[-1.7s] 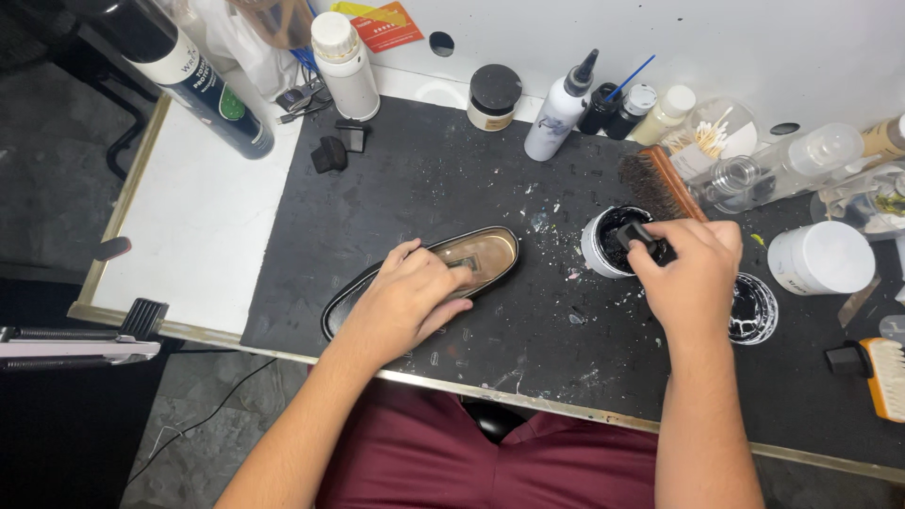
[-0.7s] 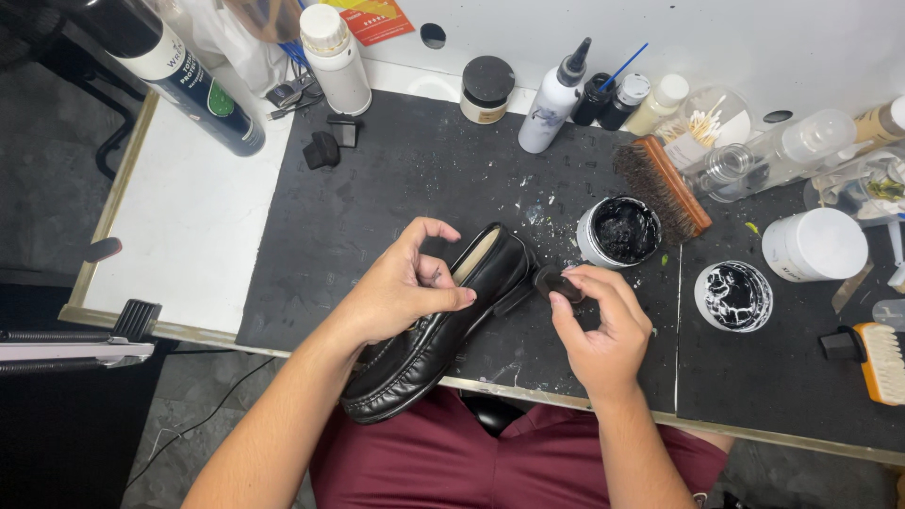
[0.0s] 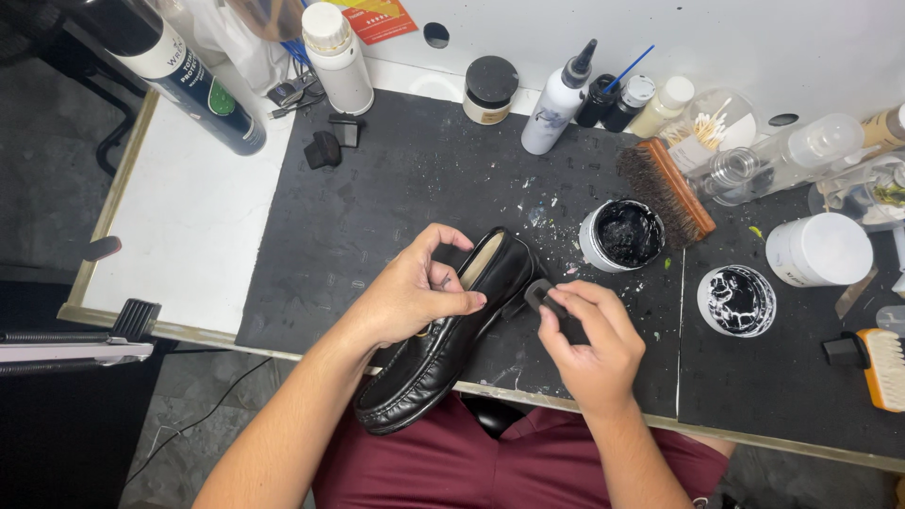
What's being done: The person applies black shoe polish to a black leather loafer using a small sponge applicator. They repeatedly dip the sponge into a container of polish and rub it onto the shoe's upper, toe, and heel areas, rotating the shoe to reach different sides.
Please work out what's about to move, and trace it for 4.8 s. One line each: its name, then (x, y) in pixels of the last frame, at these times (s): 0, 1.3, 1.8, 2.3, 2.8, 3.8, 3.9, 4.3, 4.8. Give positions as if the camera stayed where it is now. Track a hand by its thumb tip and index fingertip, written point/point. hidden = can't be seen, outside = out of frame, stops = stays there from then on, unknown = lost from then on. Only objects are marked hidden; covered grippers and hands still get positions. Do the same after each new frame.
black leather loafer: (447, 332) (448, 335) (448, 332) (447, 330) (450, 327) (457, 319) (459, 317) (459, 314) (419, 257)
small black sponge applicator: (546, 301) (563, 290) (558, 289) (523, 312) (528, 305) (493, 366) (499, 366) (496, 352) (645, 242)
left hand: (480, 301)/(467, 253) (481, 302)/(466, 252) (480, 299)/(463, 249) (480, 299)/(462, 247) (478, 293)/(462, 244) (472, 280)/(447, 250) (471, 279)/(448, 249) (471, 277)/(448, 245) (460, 262)/(445, 231)
right hand: (542, 312)/(552, 294) (561, 297)/(575, 281) (559, 294)/(572, 280) (524, 322)/(534, 304) (529, 317)/(538, 300) (492, 371)/(498, 351) (498, 367)/(501, 345) (496, 360)/(502, 340) (640, 252)/(655, 236)

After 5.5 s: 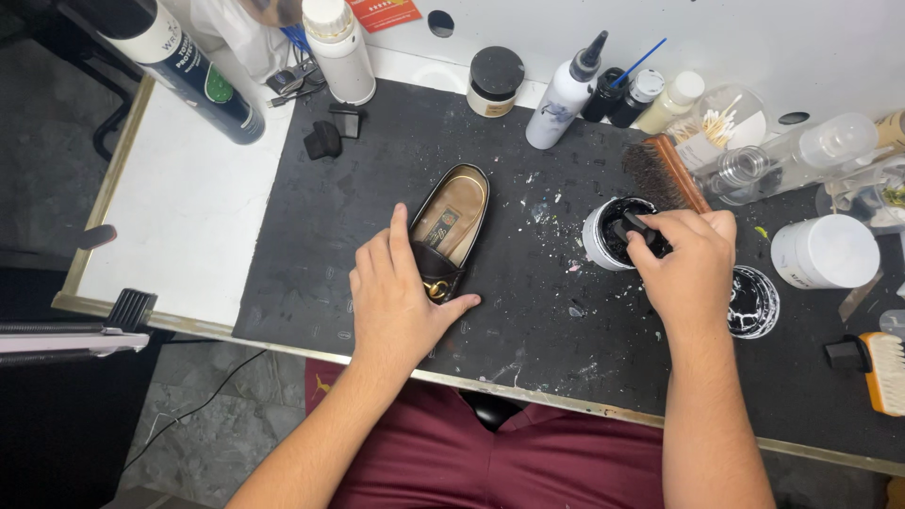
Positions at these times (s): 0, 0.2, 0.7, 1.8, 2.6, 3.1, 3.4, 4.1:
black leather loafer: (436, 262) (435, 259) (445, 252) (444, 246) stops
small black sponge applicator: (639, 229) (648, 230) (497, 304) (463, 331) (464, 319) (447, 338) (440, 350) (638, 231)
left hand: (473, 304)/(395, 210) (461, 291)/(399, 207) (456, 267)/(407, 196) (453, 259)/(407, 194) (453, 253)/(399, 197) (451, 246)/(392, 195) (448, 244)/(386, 195) (491, 280)/(405, 190)
right hand: (631, 238)/(641, 221) (642, 239)/(656, 222) (500, 314)/(502, 296) (461, 332)/(472, 315) (464, 327)/(473, 310) (449, 340)/(455, 322) (449, 352)/(456, 337) (634, 236)/(642, 220)

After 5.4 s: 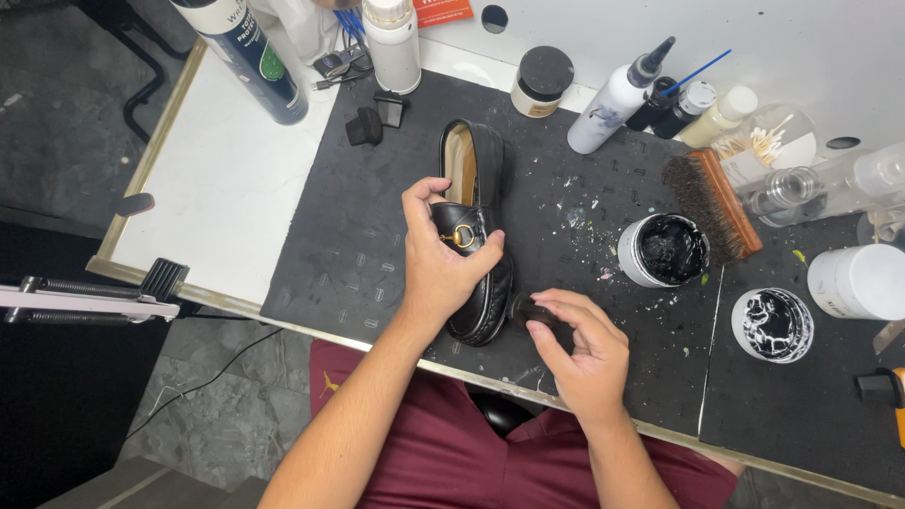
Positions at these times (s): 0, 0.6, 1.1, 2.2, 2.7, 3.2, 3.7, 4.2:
black leather loafer: (472, 232) (479, 231) (451, 257) (467, 280) (453, 282) (463, 269) (463, 266) (452, 254)
small black sponge applicator: (534, 314) (533, 341) (570, 330) (681, 236) (598, 309) (576, 311) (577, 329) (669, 270)
left hand: (499, 235)/(442, 183) (505, 228)/(444, 179) (496, 266)/(444, 220) (493, 280)/(418, 215) (470, 250)/(394, 204) (477, 227)/(407, 188) (476, 220)/(407, 184) (486, 228)/(419, 195)
right hand: (533, 325)/(541, 304) (526, 348)/(535, 330) (565, 344)/(574, 328) (678, 243)/(686, 224) (606, 324)/(606, 299) (585, 325)/(585, 300) (579, 341)/(587, 316) (665, 282)/(681, 264)

